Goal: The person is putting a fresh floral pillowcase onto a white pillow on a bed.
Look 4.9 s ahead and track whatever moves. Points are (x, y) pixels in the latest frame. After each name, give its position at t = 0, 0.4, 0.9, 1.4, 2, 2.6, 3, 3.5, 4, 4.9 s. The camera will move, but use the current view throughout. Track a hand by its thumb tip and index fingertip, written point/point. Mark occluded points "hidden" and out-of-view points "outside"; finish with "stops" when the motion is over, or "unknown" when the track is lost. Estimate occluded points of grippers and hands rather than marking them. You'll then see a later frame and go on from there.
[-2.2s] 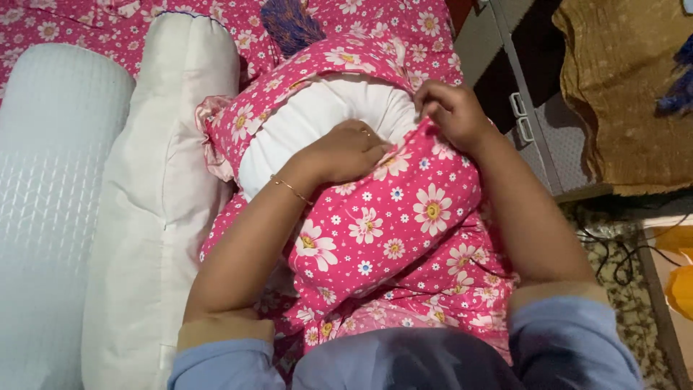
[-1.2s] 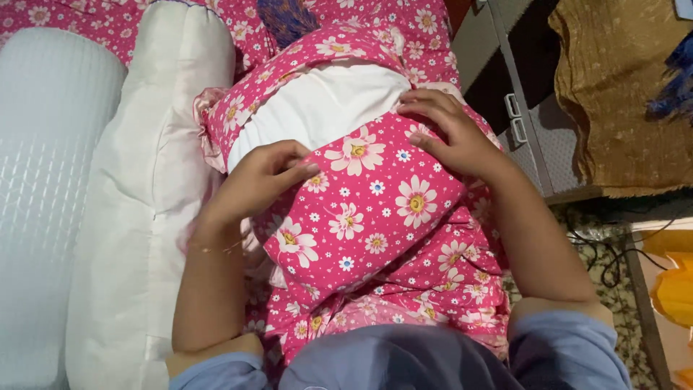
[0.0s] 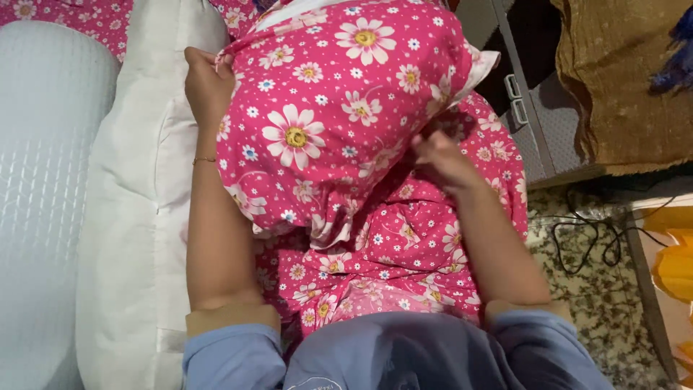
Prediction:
pink floral pillowcase: (341, 108) (365, 126) (370, 143) (369, 142) (288, 117) (298, 141) (313, 143) (315, 137) (269, 137) (258, 111)
white pillow: (295, 10) (308, 18) (321, 43) (334, 44) (279, 98) (287, 130) (309, 132) (317, 143) (277, 135) (299, 152)
left hand: (226, 56)/(212, 60) (242, 81)/(224, 85) (275, 88)/(265, 83) (276, 81)/(260, 84) (238, 136)/(223, 142) (249, 115)/(235, 129) (266, 92)/(248, 85) (270, 67)/(282, 80) (219, 53)/(179, 37) (257, 42)/(266, 51)
right hand: (414, 137)/(411, 118) (473, 128)/(471, 120) (493, 120)/(520, 115) (426, 149)/(464, 86) (422, 17)/outside (304, 98)/(330, 82) (336, 76)/(347, 54) (299, 34)/(296, 41) (281, 41)/(277, 57) (304, 69)/(286, 84)

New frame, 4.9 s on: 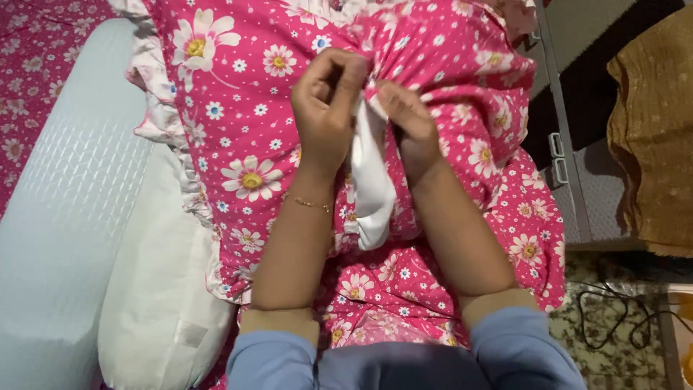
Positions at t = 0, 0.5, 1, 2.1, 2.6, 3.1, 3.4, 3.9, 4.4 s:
white pillow: (370, 168) (367, 142) (372, 141) (367, 209) (349, 119) (346, 102) (345, 103) (345, 117) (346, 117)
left hand: (359, 66)/(364, 74) (338, 63)/(344, 73) (351, 76)/(353, 74) (337, 103)/(387, 102) (347, 178)/(355, 157) (336, 148)/(373, 137) (328, 143)/(368, 131) (325, 160)/(314, 153) (338, 158)/(332, 163)
right hand: (389, 94)/(368, 104) (427, 73)/(401, 67) (378, 128)/(399, 118) (366, 155)/(369, 139) (388, 187)/(400, 179) (370, 185)/(360, 181) (375, 179)/(368, 171) (385, 171)/(388, 154) (381, 173)/(391, 157)

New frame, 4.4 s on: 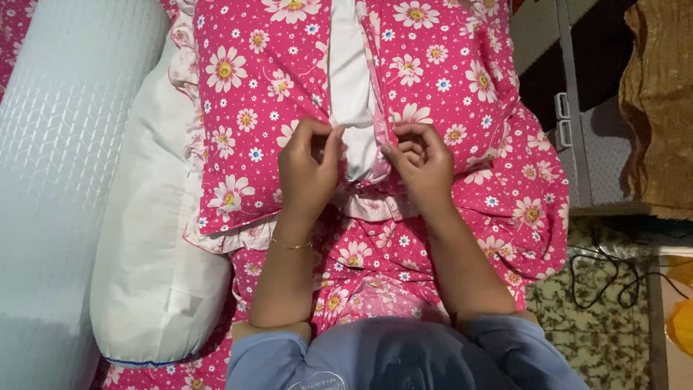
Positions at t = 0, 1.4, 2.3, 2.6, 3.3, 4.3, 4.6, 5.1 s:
white pillow: (351, 85) (346, 72) (347, 59) (347, 57) (336, 55) (330, 39) (329, 27) (331, 28)
left hand: (341, 131)/(334, 136) (356, 153)/(347, 151) (365, 147)/(361, 138) (361, 177)/(353, 143) (356, 189)/(350, 179) (350, 113)/(325, 100) (337, 78)/(311, 86) (330, 78)/(323, 82)
right hand: (386, 148)/(397, 131) (368, 144)/(371, 139) (373, 137)/(363, 127) (378, 155)/(372, 145) (367, 172)/(352, 166) (380, 147)/(372, 144) (390, 108)/(382, 100) (373, 93)/(368, 78)

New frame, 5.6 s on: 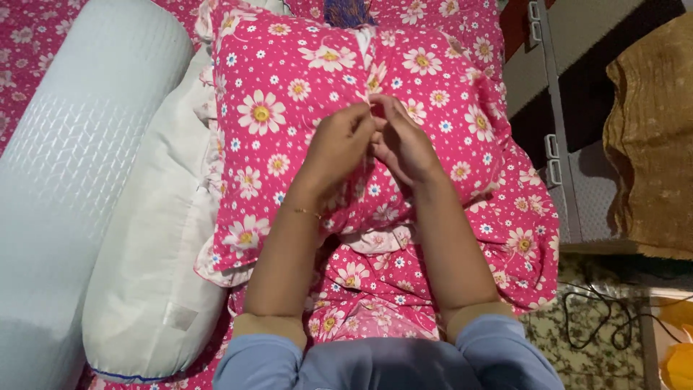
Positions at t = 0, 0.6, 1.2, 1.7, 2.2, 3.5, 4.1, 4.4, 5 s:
pink floral pillowcase: (355, 132) (359, 137) (349, 145) (364, 145) (352, 140) (349, 135) stops
white pillow: (364, 43) (387, 53) (365, 140) (371, 137) (349, 162) hidden hidden hidden hidden
left hand: (371, 119)/(377, 122) (402, 184)/(391, 186) (355, 106)/(325, 90) (366, 128)/(363, 126) (341, 106)/(343, 103) (355, 123)/(355, 108) (361, 124)/(358, 114) (357, 120)/(352, 119) (343, 120)/(340, 113)
right hand: (393, 99)/(367, 99) (381, 88)/(391, 84) (369, 105)/(365, 104) (396, 67)/(390, 67) (348, 109)/(344, 115) (362, 94)/(358, 102) (366, 90)/(361, 105) (359, 96)/(359, 104) (346, 99)/(342, 112)

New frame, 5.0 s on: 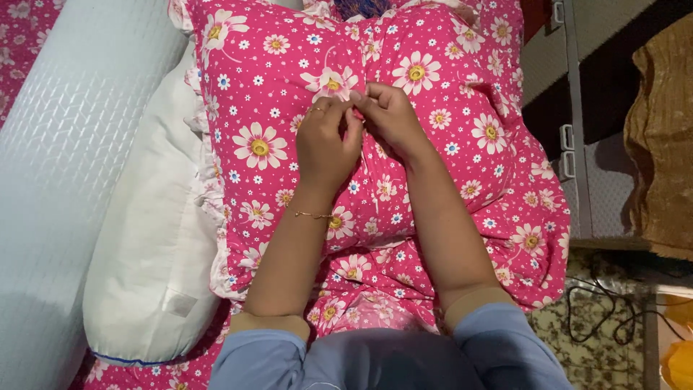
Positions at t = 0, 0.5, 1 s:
left hand: (353, 112)/(350, 104) (334, 110)/(335, 67) (342, 95)/(336, 59)
right hand: (357, 90)/(352, 103) (365, 91)/(370, 82) (415, 95)/(425, 67)

